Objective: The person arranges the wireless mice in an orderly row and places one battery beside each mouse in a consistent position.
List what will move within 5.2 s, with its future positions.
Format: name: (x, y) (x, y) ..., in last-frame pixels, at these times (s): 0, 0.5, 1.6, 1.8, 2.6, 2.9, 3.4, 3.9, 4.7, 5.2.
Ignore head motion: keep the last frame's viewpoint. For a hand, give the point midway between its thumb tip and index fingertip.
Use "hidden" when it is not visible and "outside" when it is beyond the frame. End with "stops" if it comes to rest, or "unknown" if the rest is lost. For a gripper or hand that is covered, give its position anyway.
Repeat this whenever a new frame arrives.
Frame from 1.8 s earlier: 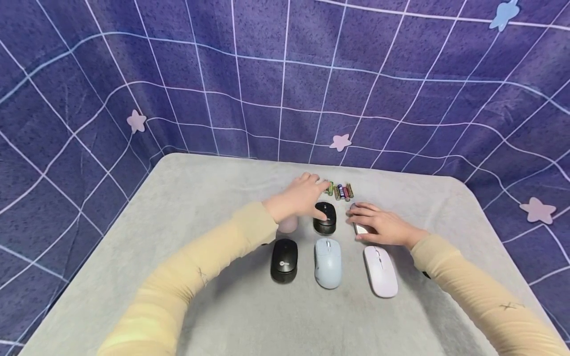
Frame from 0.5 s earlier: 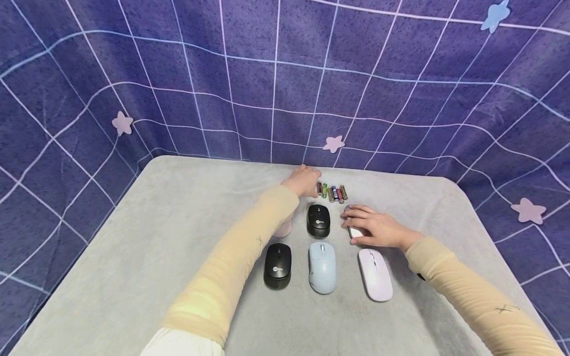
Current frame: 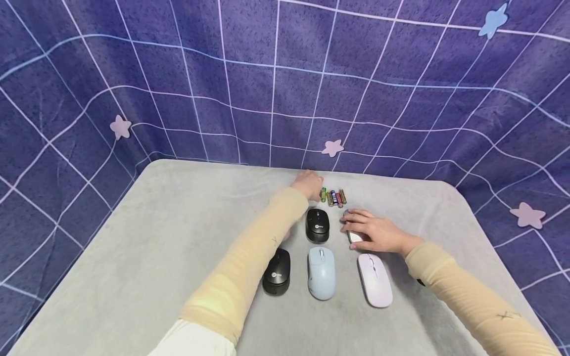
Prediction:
dark red-brown battery: hidden hidden (313, 179) (307, 177) (278, 190) (267, 199) (259, 212) (261, 217) stops
left hand: (312, 191) (312, 191) (307, 178) (302, 177) (272, 193) (263, 202) (254, 216) (255, 220) (256, 218) (262, 202)

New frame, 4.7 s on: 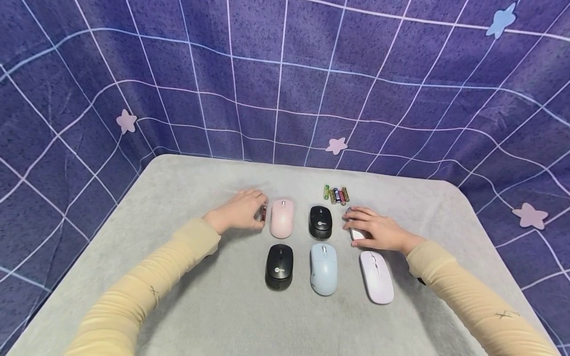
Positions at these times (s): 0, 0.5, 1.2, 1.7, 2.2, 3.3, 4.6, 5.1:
green battery: (326, 192) (326, 192) (326, 192) (326, 192) (326, 192) hidden (312, 183) (307, 194)
left hand: (260, 215) (267, 198) (292, 181) (312, 179) (323, 186) (321, 191) (307, 184) (302, 195)

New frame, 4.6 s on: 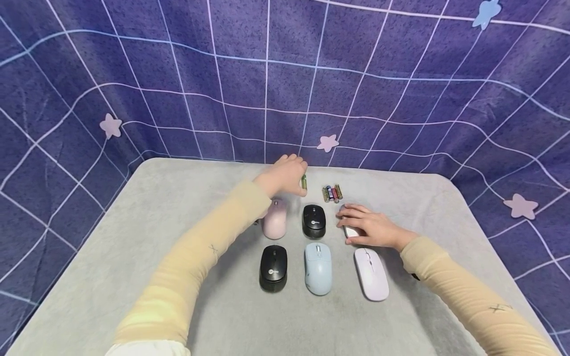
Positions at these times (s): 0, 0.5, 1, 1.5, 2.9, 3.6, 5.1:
green battery: (304, 182) (299, 194) (297, 208) (298, 217) (297, 222) stops
left hand: (299, 183) (293, 195) (291, 207) (292, 217) (304, 195) (329, 170) (335, 195)

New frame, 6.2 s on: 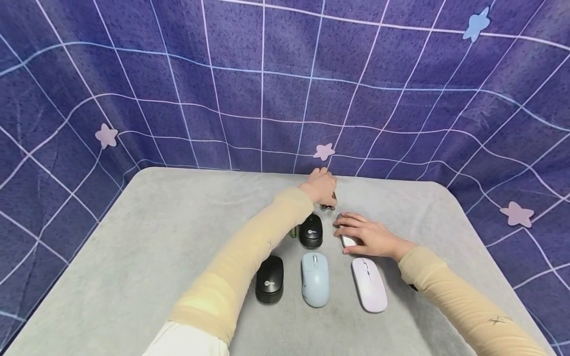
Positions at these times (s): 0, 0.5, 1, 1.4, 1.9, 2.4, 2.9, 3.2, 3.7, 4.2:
gold battery: (335, 197) (332, 197) (333, 208) (333, 220) (331, 230) stops
left hand: (329, 194) (326, 196) (327, 209) (327, 220) (327, 228) (327, 231) (327, 232) (330, 223) (330, 204) (327, 198)

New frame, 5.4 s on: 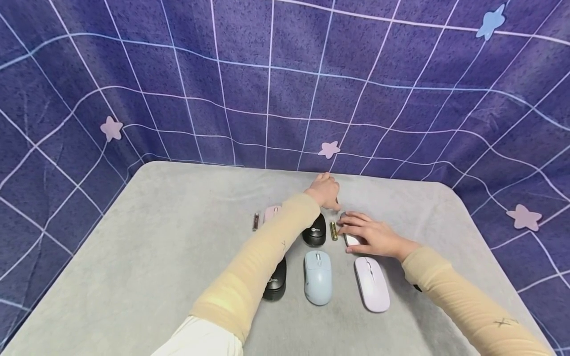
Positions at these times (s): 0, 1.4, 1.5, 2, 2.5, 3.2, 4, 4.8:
bright red battery: (338, 202) (323, 196) (319, 195) (290, 203) (267, 224) (243, 254) (247, 265) (248, 268)
left hand: (330, 201) (317, 200) (313, 200) (286, 208) (261, 228) (239, 259) (242, 270) (252, 244)

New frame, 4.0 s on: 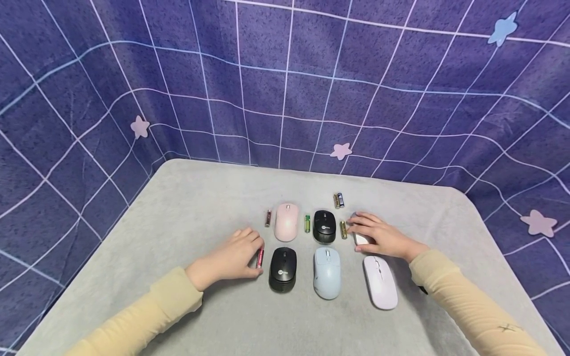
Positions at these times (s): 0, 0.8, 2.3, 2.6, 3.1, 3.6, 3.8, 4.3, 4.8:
left hand: (256, 261) (265, 237) (326, 181) (329, 182) (340, 187) (339, 198) (338, 201) (336, 201) (337, 193)

